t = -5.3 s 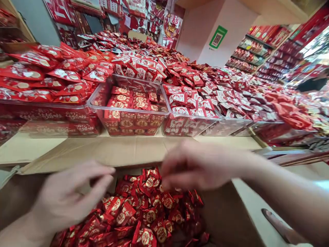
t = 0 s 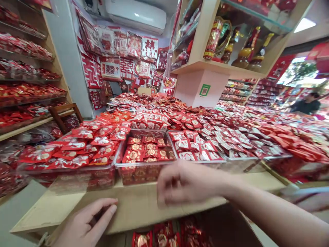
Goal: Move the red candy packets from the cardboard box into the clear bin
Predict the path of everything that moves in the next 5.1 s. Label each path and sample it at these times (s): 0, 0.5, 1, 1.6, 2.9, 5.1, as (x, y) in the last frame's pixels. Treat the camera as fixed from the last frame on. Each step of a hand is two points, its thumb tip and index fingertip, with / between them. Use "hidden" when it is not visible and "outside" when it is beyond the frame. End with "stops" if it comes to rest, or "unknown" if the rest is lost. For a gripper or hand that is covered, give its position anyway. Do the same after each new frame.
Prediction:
red candy packet: hidden hidden hidden outside (128, 152) hidden
left hand: (115, 210)/(114, 203) outside outside outside (134, 235)/(140, 233) unknown
right hand: (161, 198)/(164, 202) (195, 225)/(205, 228) outside/(197, 246) outside (126, 163)/(128, 161) outside

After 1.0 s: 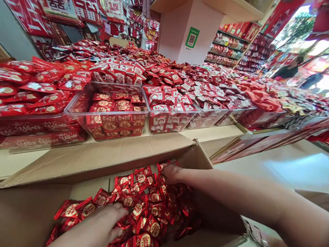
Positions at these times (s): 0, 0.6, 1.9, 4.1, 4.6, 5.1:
red candy packet: hidden (131, 202) (81, 106) hidden hidden hidden
red candy packet: hidden hidden hidden hidden (122, 187) (96, 127)
left hand: (117, 227)/(131, 213) (135, 210)/(144, 187) (94, 176)/(103, 174) unknown
right hand: (166, 186)/(167, 179) (145, 204)/(137, 204) (80, 118)/(84, 118) (167, 182)/(166, 183) (132, 209)/(128, 197) (108, 126)/(104, 124)

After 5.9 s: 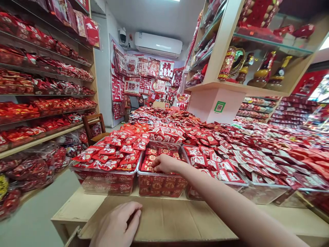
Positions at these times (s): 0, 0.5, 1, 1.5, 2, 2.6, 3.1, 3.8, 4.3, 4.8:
red candy packet: hidden hidden hidden outside (155, 154) (152, 157) stops
left hand: (138, 211)/(142, 211) (145, 210)/(143, 203) (147, 211)/(146, 206) outside (134, 204)/(136, 205) (133, 205)/(135, 205) (139, 207)/(138, 205) (134, 206)/(135, 203) (134, 205)/(135, 203) (146, 215)/(149, 209)
right hand: (155, 171)/(151, 169) (198, 230)/(189, 237) outside outside (160, 157)/(158, 153) (153, 157)/(155, 157) outside outside unknown

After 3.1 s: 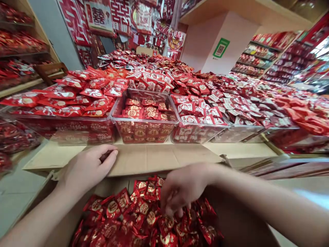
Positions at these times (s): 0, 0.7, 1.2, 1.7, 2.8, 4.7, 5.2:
red candy packet: hidden hidden hidden hidden (120, 136) (130, 107) (130, 107)
left hand: (115, 152)/(116, 151) (110, 152)/(112, 151) (109, 151)/(112, 150) (119, 157)/(124, 153) (103, 138)/(117, 144) (122, 159)/(123, 157) (125, 163)/(132, 158)
right hand: (166, 198)/(162, 203) (159, 191)/(158, 185) unknown

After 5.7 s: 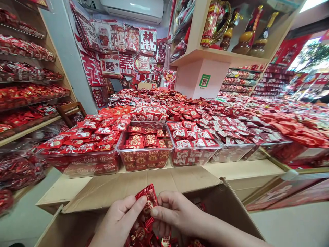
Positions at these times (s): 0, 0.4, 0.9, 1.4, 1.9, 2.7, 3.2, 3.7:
red candy packet: (148, 203) (149, 210) (152, 210) (156, 142) (136, 133) (134, 129) stops
left hand: (150, 199)/(150, 217) (148, 203)/(153, 191) unknown
right hand: (151, 212)/(155, 218) (163, 210)/(155, 209) (154, 211)/(156, 203) (159, 145)/(157, 144) (137, 129)/(139, 130) unknown

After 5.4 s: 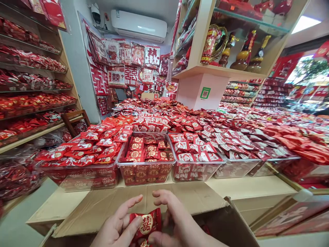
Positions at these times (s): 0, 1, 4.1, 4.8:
red candy packet: (146, 224) (151, 143) (153, 146) (153, 146)
left hand: (142, 215)/(142, 197) (124, 201)/(127, 191) (144, 222)/(143, 202) (148, 229)/(145, 225)
right hand: (150, 242)/(153, 205) (153, 149)/(155, 142) (156, 234)/(158, 211) (152, 243)/(156, 229)

